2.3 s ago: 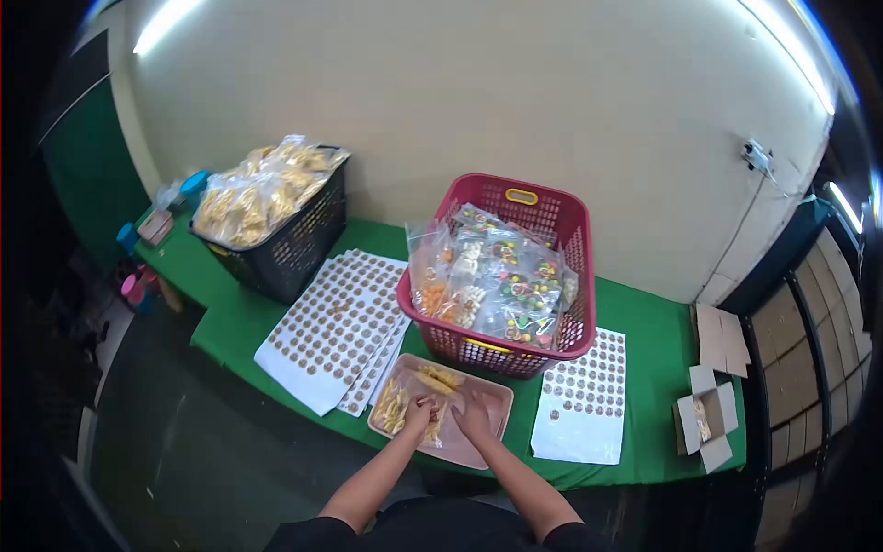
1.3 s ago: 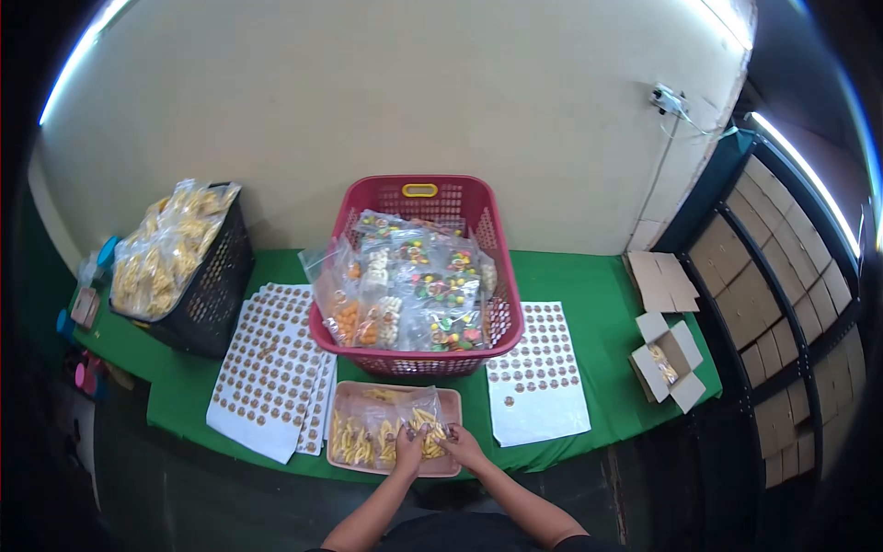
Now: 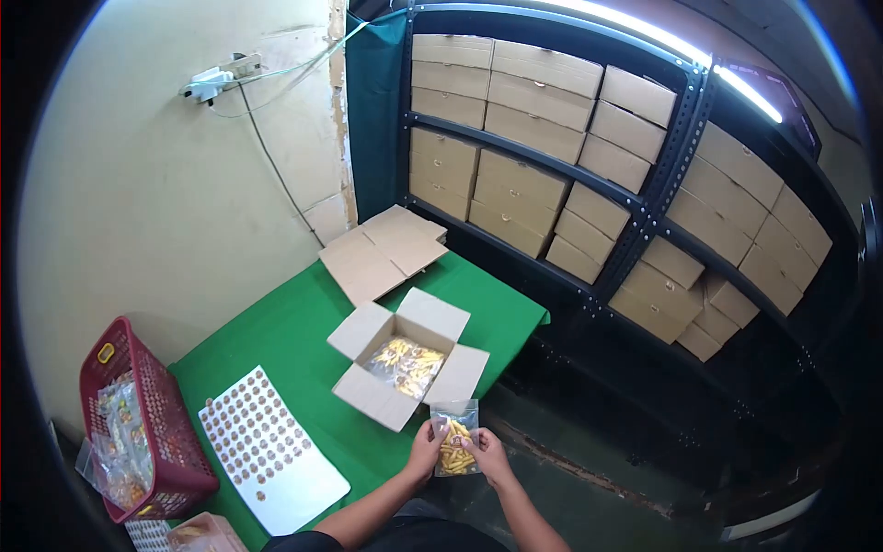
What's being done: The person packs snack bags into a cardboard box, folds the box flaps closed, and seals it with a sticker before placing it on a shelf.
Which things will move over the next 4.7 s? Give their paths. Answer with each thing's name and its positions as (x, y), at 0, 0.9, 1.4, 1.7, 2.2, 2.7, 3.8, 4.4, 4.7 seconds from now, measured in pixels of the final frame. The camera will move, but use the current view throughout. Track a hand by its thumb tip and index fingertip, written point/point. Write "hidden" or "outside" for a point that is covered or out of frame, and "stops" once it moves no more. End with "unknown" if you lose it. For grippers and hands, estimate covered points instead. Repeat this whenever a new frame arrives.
clear bag of yellow snack sticks: (455, 440) (419, 348) (421, 346) (420, 329) (426, 328) (413, 327) (429, 345) (421, 351) (417, 356)
left hand: (448, 429)/(446, 425) (394, 343)/(397, 345) (391, 345)/(397, 348) (394, 338)/(398, 342) (397, 332)/(396, 335) (382, 346)/(386, 345) (416, 362)/(417, 357) (410, 368)/(409, 359) (410, 374)/(408, 363)
right hand: (462, 442)/(466, 438) (408, 326)/(407, 331) (405, 329)/(404, 335) (410, 324)/(404, 311) (405, 322)/(403, 324) (408, 309)/(403, 304) (433, 353)/(413, 347) (406, 346)/(389, 343) (401, 338)/(388, 334)

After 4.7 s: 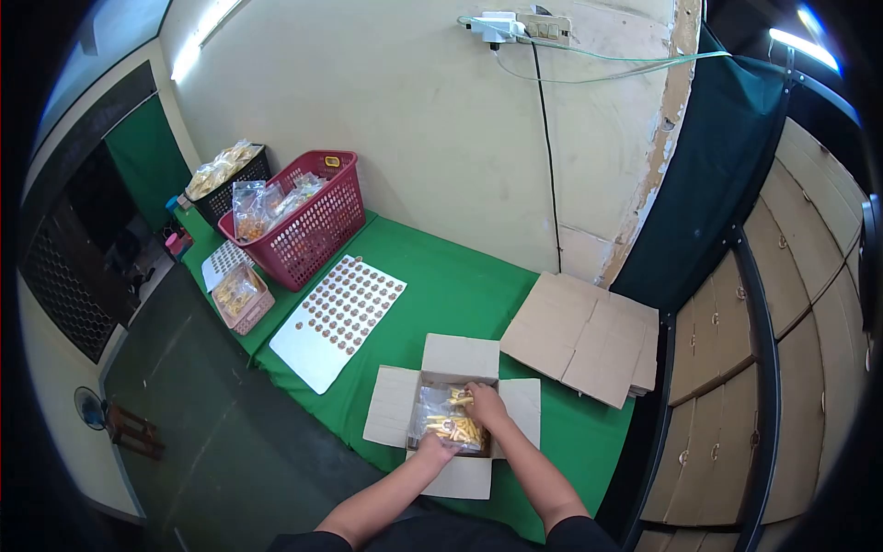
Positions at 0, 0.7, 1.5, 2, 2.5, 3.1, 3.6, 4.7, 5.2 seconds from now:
left hand: (434, 426)/(451, 421) (434, 412)/(445, 414) (433, 410)/(445, 423) (450, 431)/(444, 423) (352, 404)/(350, 386) (194, 412)/(192, 407) (167, 375)/(165, 374) (229, 295)/(235, 289) (233, 290)/(238, 288)
right hand: (467, 406)/(467, 390) (462, 409)/(459, 391) (456, 430)/(459, 410) (466, 422)/(474, 407) (387, 402)/(394, 389) (230, 373)/(229, 363) (204, 321)/(205, 314) (245, 302)/(258, 299) (241, 296)/(251, 296)

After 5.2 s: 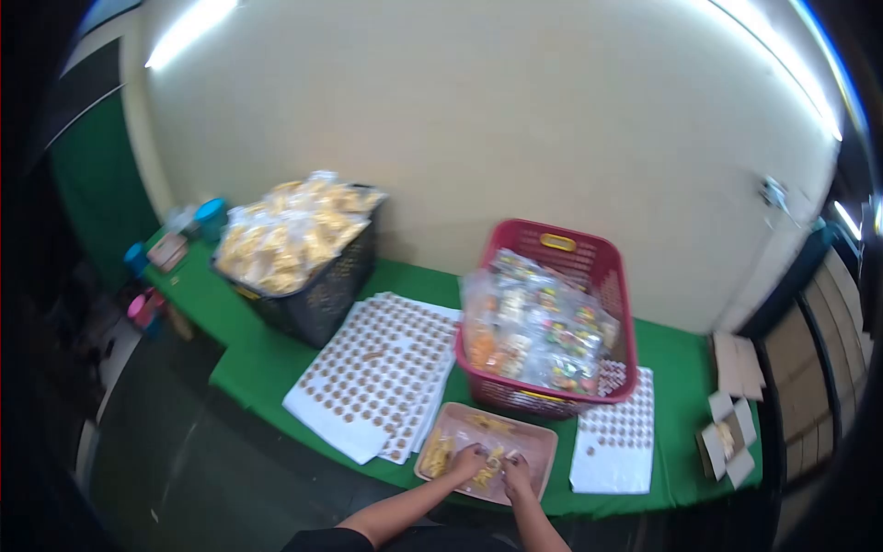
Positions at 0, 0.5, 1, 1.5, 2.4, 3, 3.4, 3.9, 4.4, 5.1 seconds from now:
clear bag of yellow snack sticks: (487, 468) (587, 499) (667, 529) (713, 516) (745, 445) (742, 444) (748, 441) (748, 443) (748, 432) (744, 435)
left hand: (488, 457)/(482, 449) (588, 488)/(583, 490) (669, 519)/(664, 521) (719, 506)/(714, 509) (748, 428)/(744, 428) (737, 429)/(738, 431) (740, 432)/(738, 432) (748, 429)/(743, 430) (740, 424)/(734, 426) (741, 432)/(738, 431)
right hand: (502, 458)/(510, 451) (591, 495)/(598, 491) (676, 527)/(679, 525) (718, 514)/(719, 512) (749, 432)/(747, 430) (748, 425)/(745, 428) (755, 427)/(756, 420) (751, 425)/(748, 426) (758, 423)/(760, 415) (749, 437)/(744, 431)

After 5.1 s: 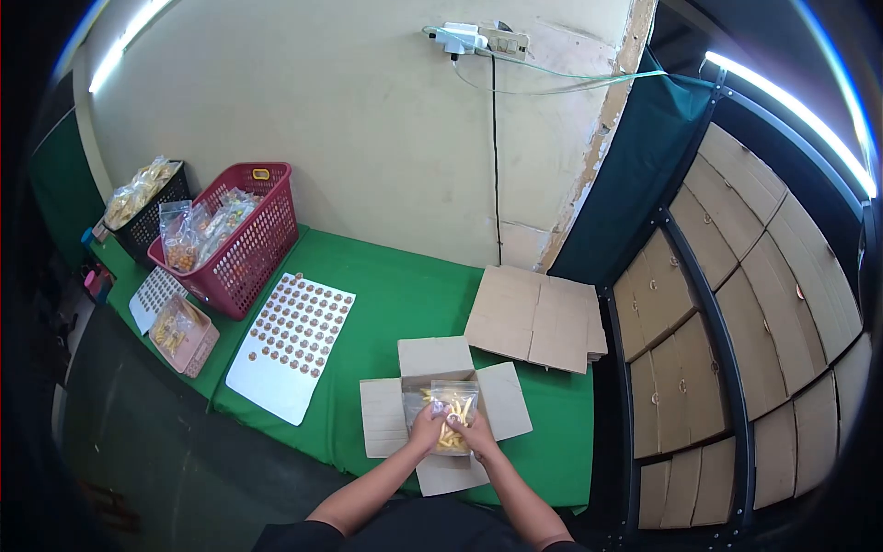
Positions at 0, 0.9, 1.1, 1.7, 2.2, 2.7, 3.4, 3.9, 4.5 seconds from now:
clear bag of yellow snack sticks: (454, 417) (449, 443) (445, 443) (445, 434) (438, 433) (437, 432) (435, 432) (453, 430) (442, 419)
left hand: (446, 408)/(449, 406) (435, 447)/(441, 441) (436, 447)/(439, 440) (438, 426)/(450, 418) (433, 421)/(448, 421) (418, 427)/(425, 437) (426, 425)/(427, 429) (453, 428)/(444, 418) (295, 455)/(287, 443)
right hand: (448, 421)/(451, 408) (461, 410)/(455, 380) (452, 422)/(432, 392) (455, 416)/(442, 392) (460, 431)/(454, 416) (461, 440)/(452, 417) (453, 429)/(447, 402) (478, 412)/(478, 403) (331, 424)/(327, 414)

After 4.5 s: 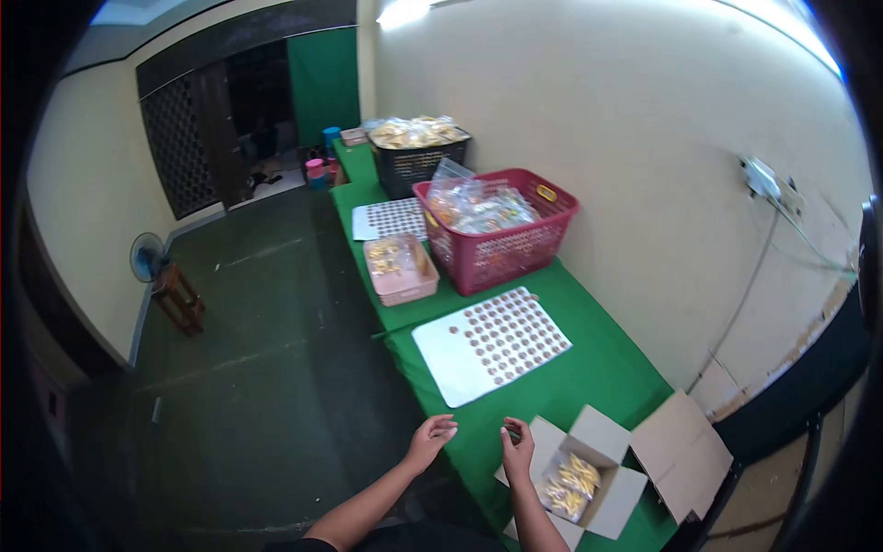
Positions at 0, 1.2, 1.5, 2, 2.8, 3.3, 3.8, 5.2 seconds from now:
clear bag of yellow snack sticks: (388, 265) (388, 265) (388, 265) (394, 266) (415, 295) (451, 416) (501, 527) (575, 504)
left hand: (453, 431)/(452, 417) (326, 268)/(326, 265) (362, 246)/(364, 245) (393, 260)/(398, 254) (414, 289)/(420, 292) (443, 418)/(451, 423) (526, 524)/(531, 525) (589, 473)/(586, 478)
right hand: (503, 430)/(508, 421) (385, 266)/(388, 262) (391, 263)/(395, 267) (391, 270)/(399, 275) (410, 296)/(424, 305) (431, 413)/(447, 424) (490, 525)/(505, 534) (607, 490)/(611, 487)

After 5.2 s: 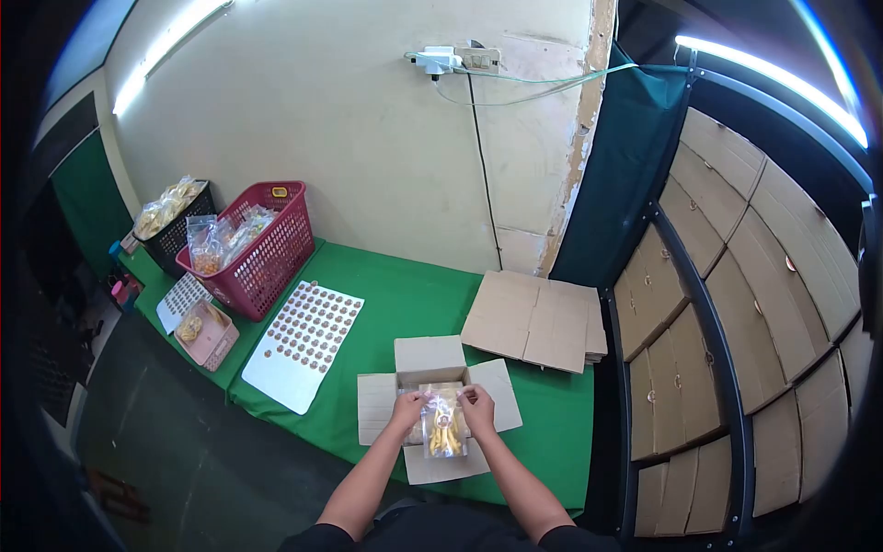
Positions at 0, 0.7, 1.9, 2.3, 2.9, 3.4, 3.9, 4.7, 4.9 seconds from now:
clear bag of yellow snack sticks: (443, 424) (437, 411) (439, 408) (434, 404) (456, 418) (469, 415) (448, 400) (440, 411) (440, 411)
left hand: (428, 392)/(433, 398) (433, 403)/(427, 399) (431, 382)/(432, 387) (434, 386)/(437, 385) (453, 405)/(453, 406) (462, 407)/(458, 399) (454, 421)/(448, 407) (412, 441)/(391, 421) (367, 462)/(351, 445)
right hand: (458, 395)/(462, 391) (440, 402)/(451, 391) (451, 384)/(446, 387) (435, 402)/(437, 388) (452, 421)/(461, 402) (467, 408)/(487, 387) (454, 417)/(455, 402) (485, 416)/(490, 403) (458, 424)/(462, 412)

